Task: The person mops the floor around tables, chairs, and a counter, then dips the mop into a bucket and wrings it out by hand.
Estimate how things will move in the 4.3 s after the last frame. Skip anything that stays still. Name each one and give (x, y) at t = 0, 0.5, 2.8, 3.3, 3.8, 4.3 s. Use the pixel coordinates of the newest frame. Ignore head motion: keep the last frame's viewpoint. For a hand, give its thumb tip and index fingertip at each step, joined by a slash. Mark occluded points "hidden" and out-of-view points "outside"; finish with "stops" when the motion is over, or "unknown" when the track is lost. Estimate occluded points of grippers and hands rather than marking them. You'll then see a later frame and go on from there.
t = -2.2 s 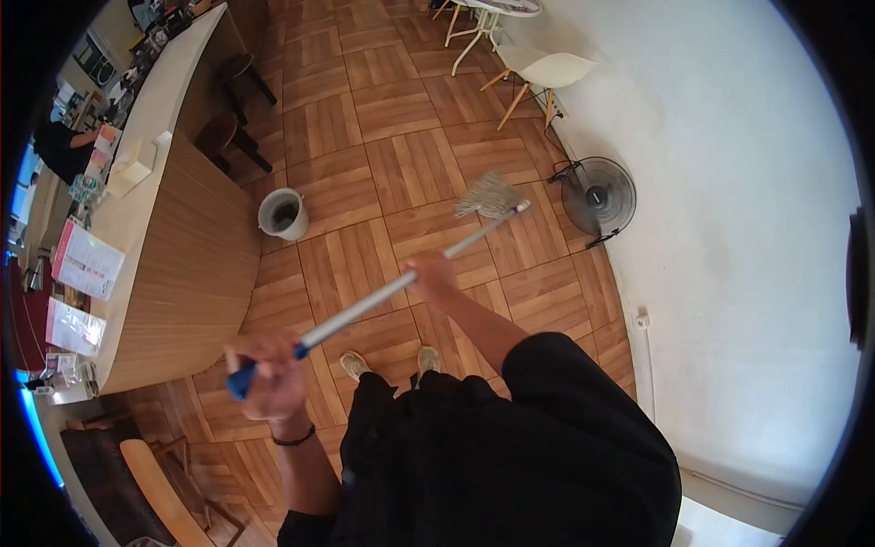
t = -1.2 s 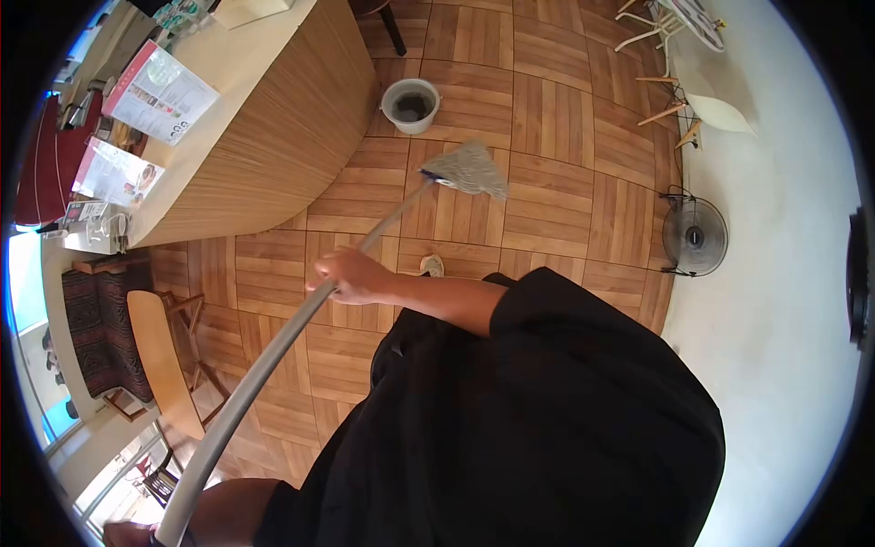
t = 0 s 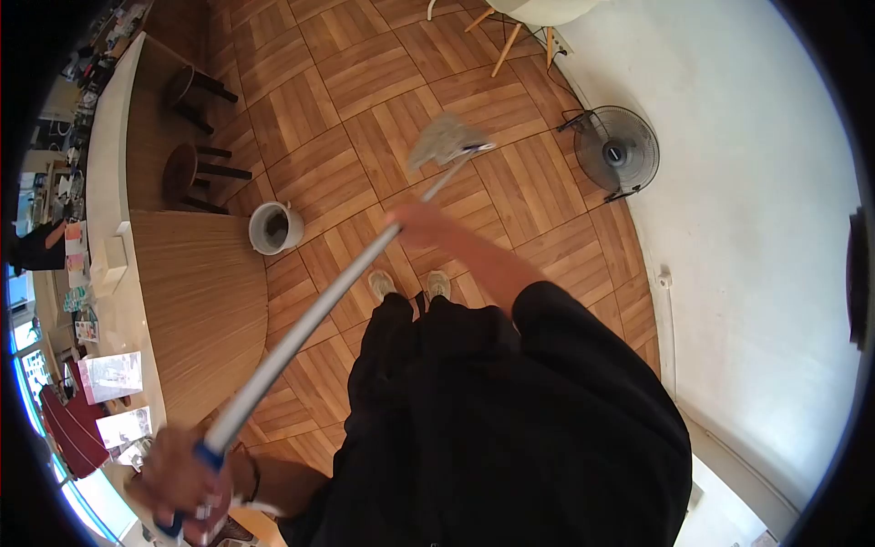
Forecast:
string mop with silver pole and blue grip: (391, 232) (386, 158) hidden (269, 15) outside outside
left hand: (192, 526)/(175, 494) (207, 311)/(201, 288) unknown
right hand: (397, 237)/(393, 232) (430, 165)/(434, 163) unknown

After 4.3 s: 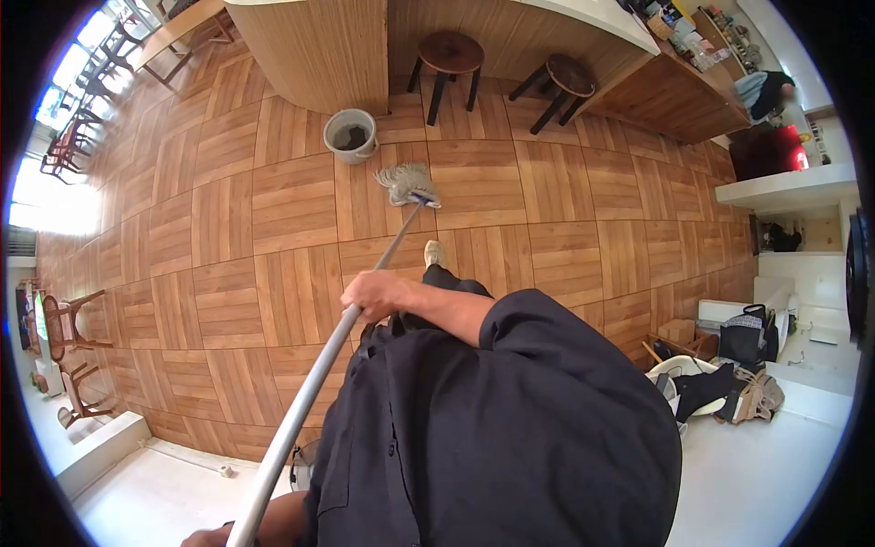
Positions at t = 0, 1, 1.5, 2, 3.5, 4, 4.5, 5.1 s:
string mop with silver pole and blue grip: (346, 255) (357, 287) (434, 142) (512, 56) (507, 17) (510, 4) (509, 3) outside

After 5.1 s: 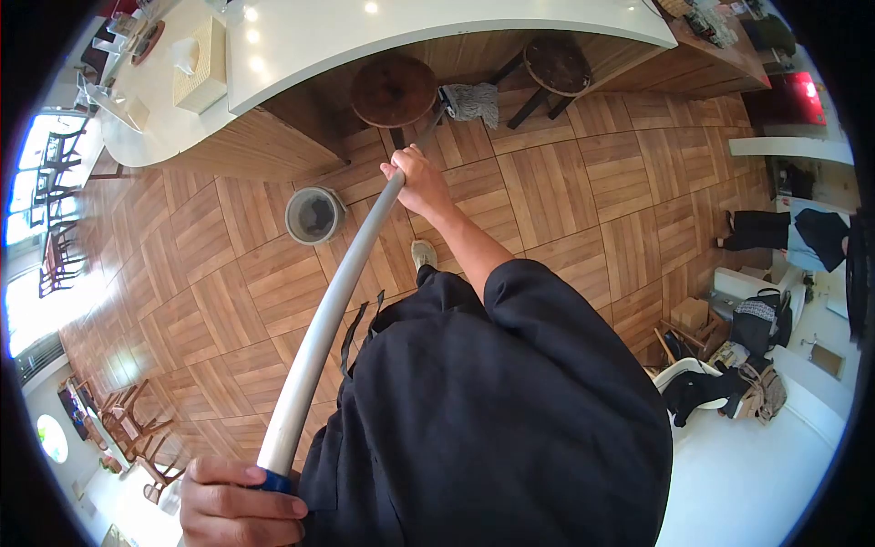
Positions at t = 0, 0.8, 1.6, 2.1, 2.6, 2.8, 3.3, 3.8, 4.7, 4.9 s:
string mop with silver pole and blue grip: (394, 186) (385, 309) (331, 474) (252, 429) (185, 375) (165, 373) (126, 386) (148, 355) (192, 302) (202, 298)
right hand: (385, 166)/(398, 170) (392, 238)/(406, 233) (343, 380)/(357, 372) unknown

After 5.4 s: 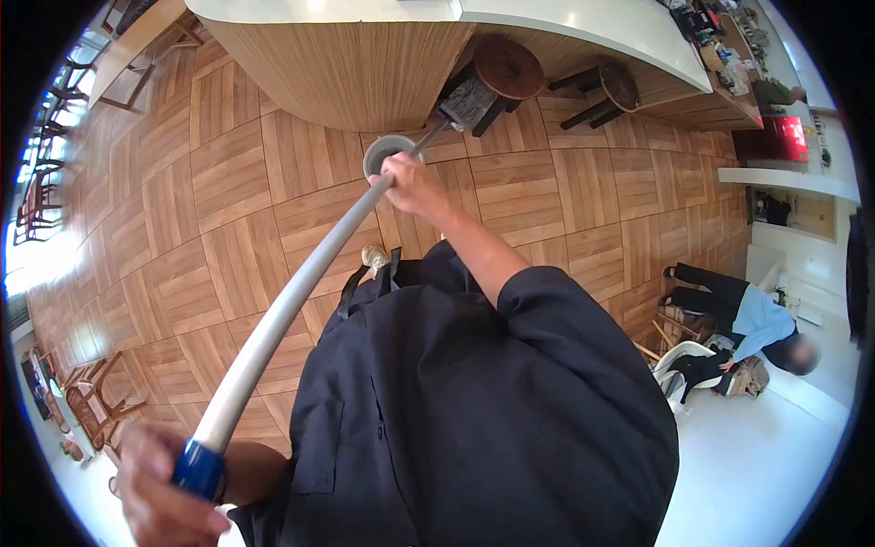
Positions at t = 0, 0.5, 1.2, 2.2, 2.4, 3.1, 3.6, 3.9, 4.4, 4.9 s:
string mop with silver pole and blue grip: (381, 186) (404, 157) (346, 206) (588, 354) (599, 344) (581, 303) (573, 285) (592, 332) (580, 335) (653, 170)
left hand: outside/(198, 530) (271, 494)/(225, 451) unknown
right hand: (374, 180)/(392, 178) (398, 152)/(409, 153) (371, 185)/(390, 180) (498, 259)/(495, 251) (496, 253)/(492, 242) unknown

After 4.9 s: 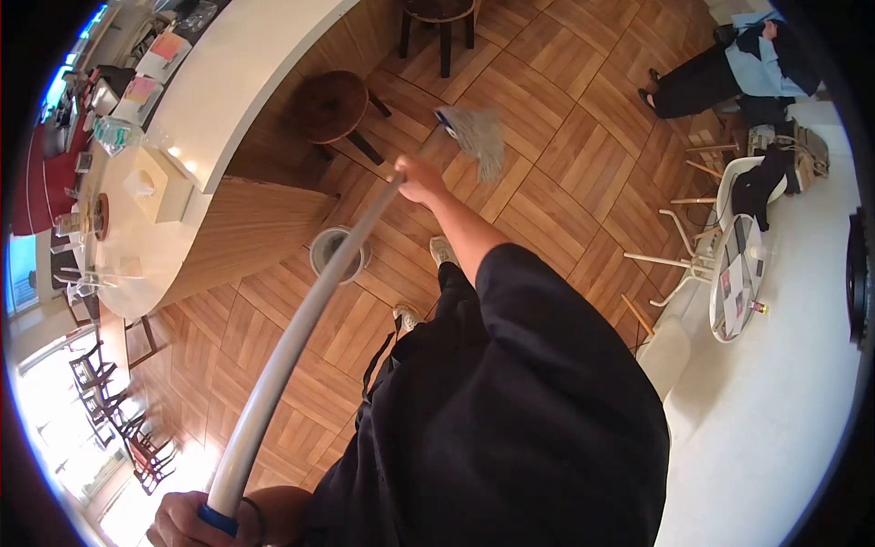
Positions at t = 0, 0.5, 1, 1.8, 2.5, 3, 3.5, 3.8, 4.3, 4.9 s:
string mop with silver pole and blue grip: (394, 186) (432, 238) (440, 402) (367, 498) (416, 540) (280, 527) outside outside outside outside
left hand: outside (115, 480)/(130, 481) (267, 529)/(254, 515) outside outside outside outside outside outside outside
right hand: (395, 180)/(401, 173) (419, 234)/(433, 234) (470, 340)/(486, 337) (361, 427)/(369, 424) (435, 478)/(439, 479) (286, 464)/(293, 461) (328, 492)/(332, 491) (401, 523)/(405, 524) (414, 540)/(414, 542) (322, 498)/(324, 498)

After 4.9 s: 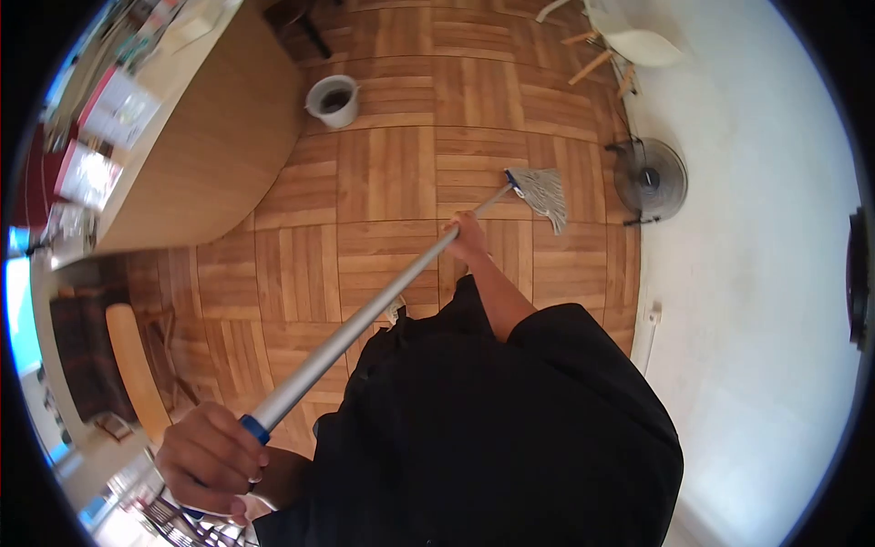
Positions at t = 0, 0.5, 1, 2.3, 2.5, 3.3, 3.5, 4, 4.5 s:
string mop with silver pole and blue grip: (450, 237) (238, 377) (394, 402) (397, 499) (303, 523) (361, 536) (448, 536) (580, 511) outside
left hand: (252, 519)/(236, 502) outside outside outside outside outside outside outside outside
right hand: (445, 231)/(449, 228) (269, 353)/(273, 337) (374, 365)/(387, 357) (399, 414)/(398, 412) (309, 454)/(309, 448) (365, 482)/(365, 477) (435, 471)/(441, 467) (564, 456)/(569, 457) (493, 487)/(498, 491)

